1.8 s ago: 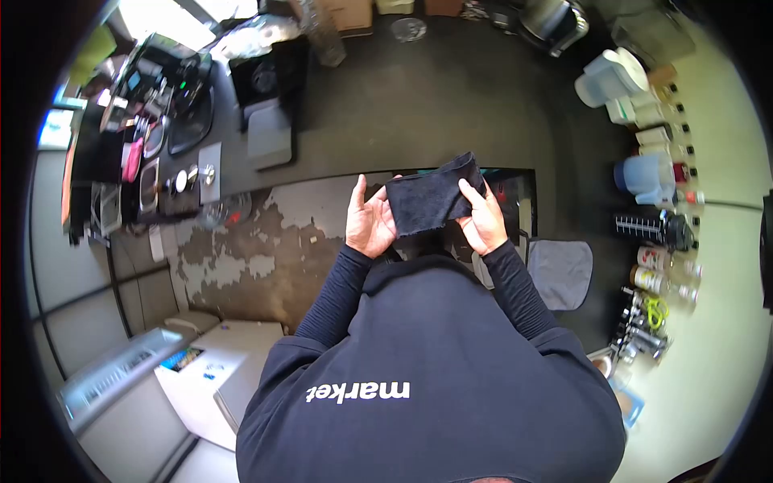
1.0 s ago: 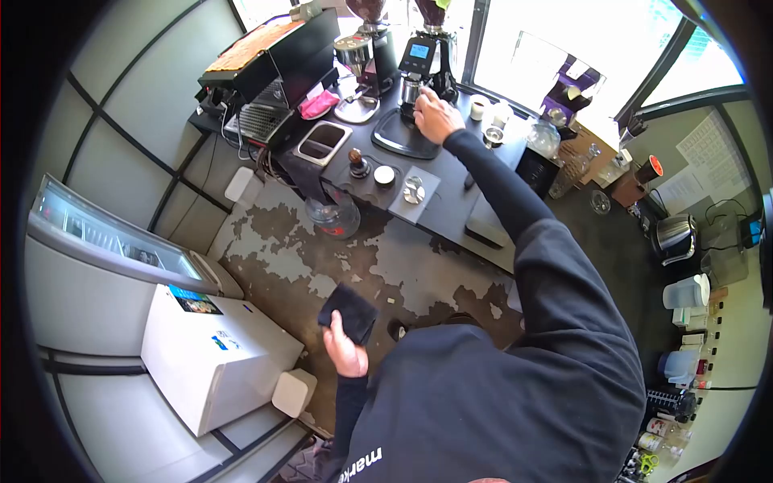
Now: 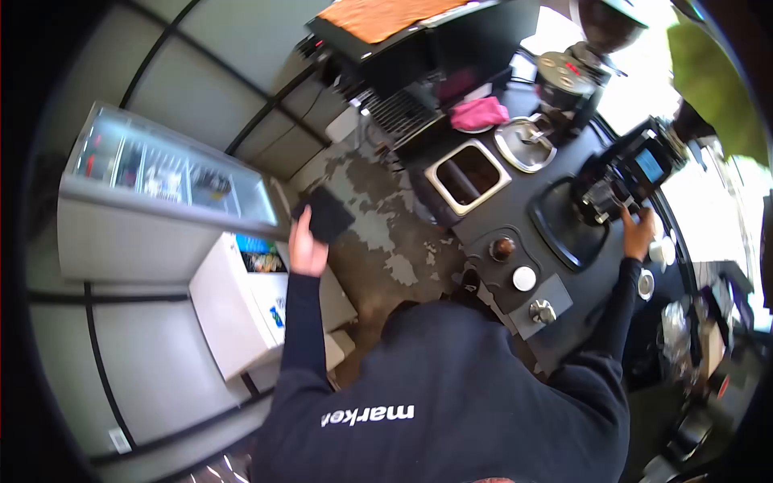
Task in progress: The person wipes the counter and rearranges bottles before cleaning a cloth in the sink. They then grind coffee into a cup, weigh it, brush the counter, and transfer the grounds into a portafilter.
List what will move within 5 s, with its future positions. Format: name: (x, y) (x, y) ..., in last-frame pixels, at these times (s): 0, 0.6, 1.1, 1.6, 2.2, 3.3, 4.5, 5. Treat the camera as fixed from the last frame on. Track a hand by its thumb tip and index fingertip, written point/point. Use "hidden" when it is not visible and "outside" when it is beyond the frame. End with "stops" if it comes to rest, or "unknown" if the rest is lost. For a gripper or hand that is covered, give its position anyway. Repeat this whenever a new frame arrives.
black cloth: (324, 214) (361, 72) hidden hidden hidden hidden hidden hidden
steel dosing cup: (600, 199) (600, 199) (600, 199) (614, 194) (585, 324) (605, 408) (615, 399) (615, 399)
left hand: (307, 206)/(319, 194) (361, 80)/(356, 72) (356, 213)/(359, 216) (403, 224)/(406, 222) (564, 320)/(570, 298) (544, 373)/(570, 369) (547, 386)/(566, 383) (559, 388)/(566, 387)
right hand: (624, 207)/(639, 213) (645, 252)/(654, 265) (578, 253)/(580, 266) (597, 184)/(632, 213) (570, 326)/(597, 318) (596, 406)/(615, 405) (564, 412)/(574, 412) (610, 402)/(626, 412)

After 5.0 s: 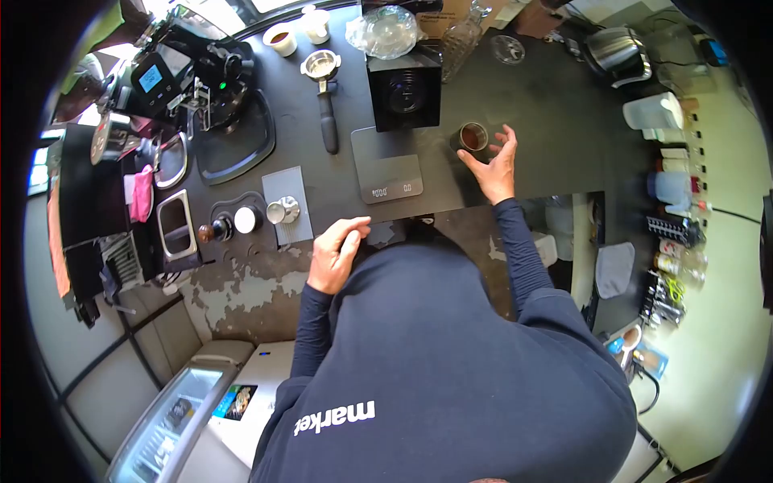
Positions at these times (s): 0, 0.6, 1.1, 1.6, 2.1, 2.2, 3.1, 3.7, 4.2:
steel dosing cup: (471, 138) (383, 152) (386, 150) (386, 150) (386, 150) (386, 150) (386, 150) (386, 150) (495, 120)
left hand: (354, 234)/(366, 220) (383, 247)/(390, 240) (323, 264)/(332, 266) (322, 278)/(309, 279) (324, 279)/(312, 280) (323, 278)/(311, 279) (329, 285)/(318, 281) (386, 270)/(373, 265) (448, 252)/(433, 251)
right hand: (464, 150)/(500, 130) (383, 174)/(399, 136) (452, 162)/(450, 151) (455, 163)/(454, 154) (456, 162)/(454, 153) (456, 163)/(454, 154) (456, 158)/(457, 150) (376, 179)/(395, 128) (483, 130)/(501, 108)

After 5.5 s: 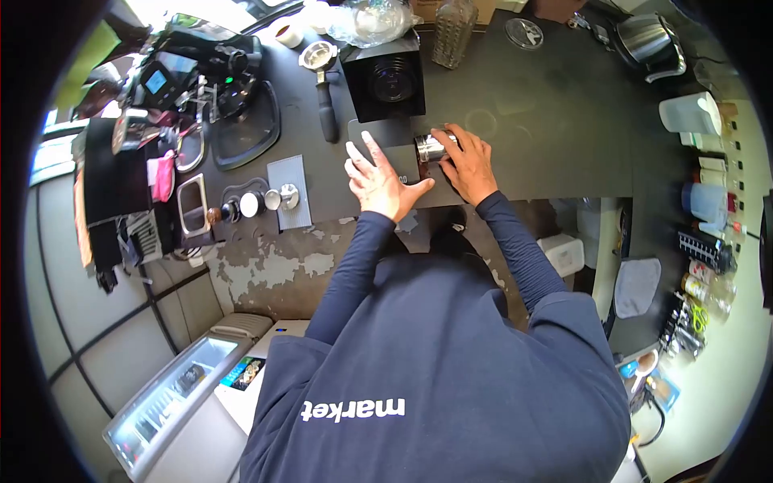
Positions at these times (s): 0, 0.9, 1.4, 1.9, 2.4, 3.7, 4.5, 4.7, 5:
steel dosing cup: (432, 147) (462, 179) (449, 255) (454, 275) (452, 288) (429, 213) stops
yellow-handled brush: hidden hidden hidden (623, 239) (614, 235) (426, 207) (436, 217) (425, 178) (410, 197)
dark digital scale: (384, 145) (363, 150) stops
left hand: (426, 183)/(361, 134) (446, 221)/(401, 153) (462, 260)/(450, 239) (464, 282)/(451, 262) (468, 295)/(448, 275) (444, 221)/(417, 203) (443, 223)/(416, 207) stops
right hand: (445, 163)/(434, 134) (461, 204)/(476, 166) (544, 257)/(540, 258) (611, 240)/(623, 245) (612, 260)/(608, 258) (431, 224)/(428, 203) (441, 226)/(443, 213) (430, 189)/(432, 173) (416, 214)/(408, 193)

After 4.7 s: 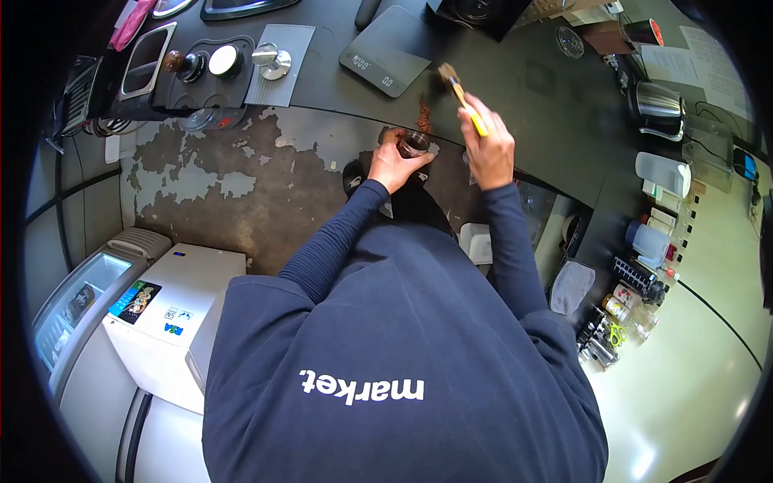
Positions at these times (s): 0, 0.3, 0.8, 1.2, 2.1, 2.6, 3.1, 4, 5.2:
steel dosing cup: (414, 144) (413, 144) (414, 145) (411, 146) (409, 158) (415, 173) (425, 184) (436, 195) (525, 287)
yellow-handled brush: (463, 99) (436, 111) (432, 151) (444, 143) (447, 158) (449, 169) (459, 168) (516, 217) hidden
left hand: (431, 157)/(400, 133) (429, 157)/(399, 131) (428, 159)/(402, 133) (427, 159)/(402, 132) (421, 175)/(408, 138) (426, 192)/(410, 147) (429, 203)/(423, 151) (433, 205)/(434, 160) (509, 299)/(553, 276)
right hand: (464, 111)/(471, 98) (434, 131)/(435, 107) (427, 169)/(432, 146) (445, 161)/(448, 151) (462, 169)/(456, 157) (462, 180)/(457, 167) (476, 178)/(467, 166) (534, 240)/(522, 226) (502, 286)/(532, 277)

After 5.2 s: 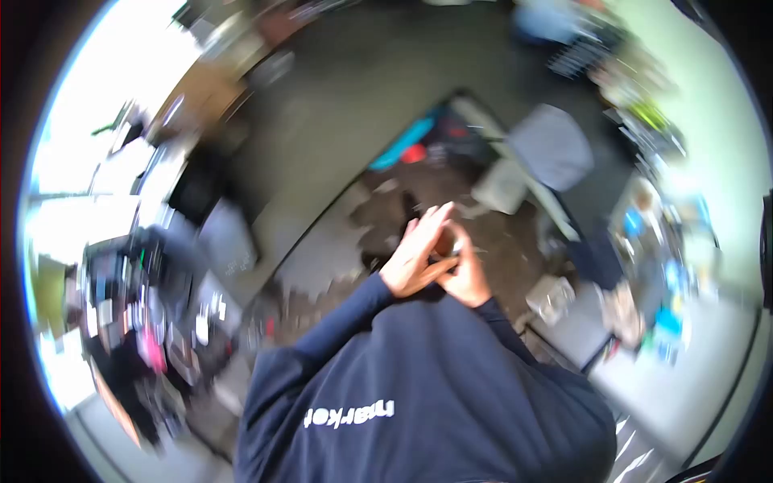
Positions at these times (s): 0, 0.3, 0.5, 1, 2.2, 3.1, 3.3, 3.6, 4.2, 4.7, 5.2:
steel dosing cup: (446, 242) (566, 242) (650, 273) (662, 308) (240, 248) (222, 246) (222, 246) (222, 246) (222, 246) (174, 316) (133, 293)
left hand: (448, 265)/(446, 208) (545, 274)/(566, 219) (639, 255)/(657, 229) (646, 278)/(641, 273) (345, 429)/(351, 409) (219, 278)/(235, 271) (225, 290)/(231, 277) (269, 355)/(274, 342) (225, 360)/(235, 360) (184, 339)/(153, 336) (140, 298)/(137, 300)
right hand: (430, 265)/(448, 223) (550, 246)/(576, 232) (640, 267)/(657, 269) (658, 303)/(667, 308) (248, 270)/(233, 236) (244, 214)/(241, 205) (249, 205)/(245, 199) (298, 224)/(296, 221) (257, 254)/(264, 233) (181, 334)/(169, 303) (141, 271)/(142, 262)

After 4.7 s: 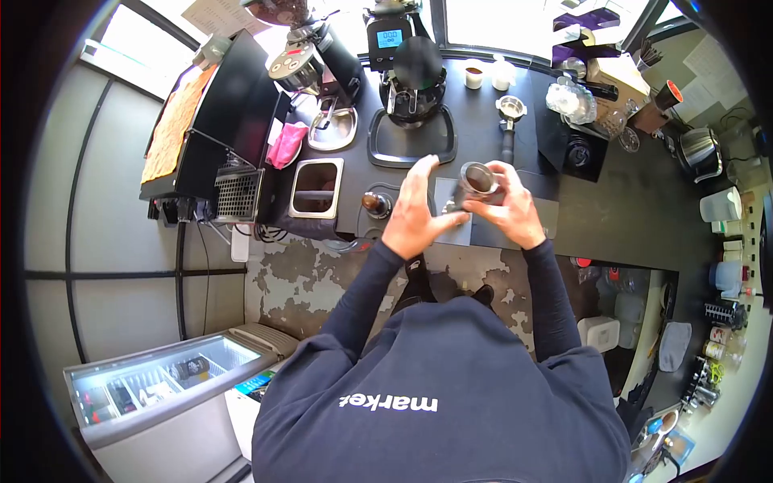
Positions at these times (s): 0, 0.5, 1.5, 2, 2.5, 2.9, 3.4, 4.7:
steel dosing cup: (476, 182) (396, 94) (398, 93) (399, 92) (396, 100) (514, 203) (548, 196) (548, 196)
black-handled portafilter: (510, 126) (510, 126) (510, 126) (510, 126) (510, 126) (510, 126) (510, 126) (499, 165)
left hand: (460, 210)/(436, 162) (405, 108)/(388, 102) (407, 104)/(383, 92) (407, 102)/(385, 90) (405, 118)/(383, 104) (463, 223)/(459, 170) (505, 294)/(506, 260) (483, 174)/(495, 190)
right hand: (468, 205)/(485, 170) (416, 92)/(427, 90) (421, 89)/(430, 81) (419, 86)/(429, 78) (431, 122)/(449, 114) (498, 211)/(525, 190) (573, 225)/(589, 215) (577, 282)/(578, 276)

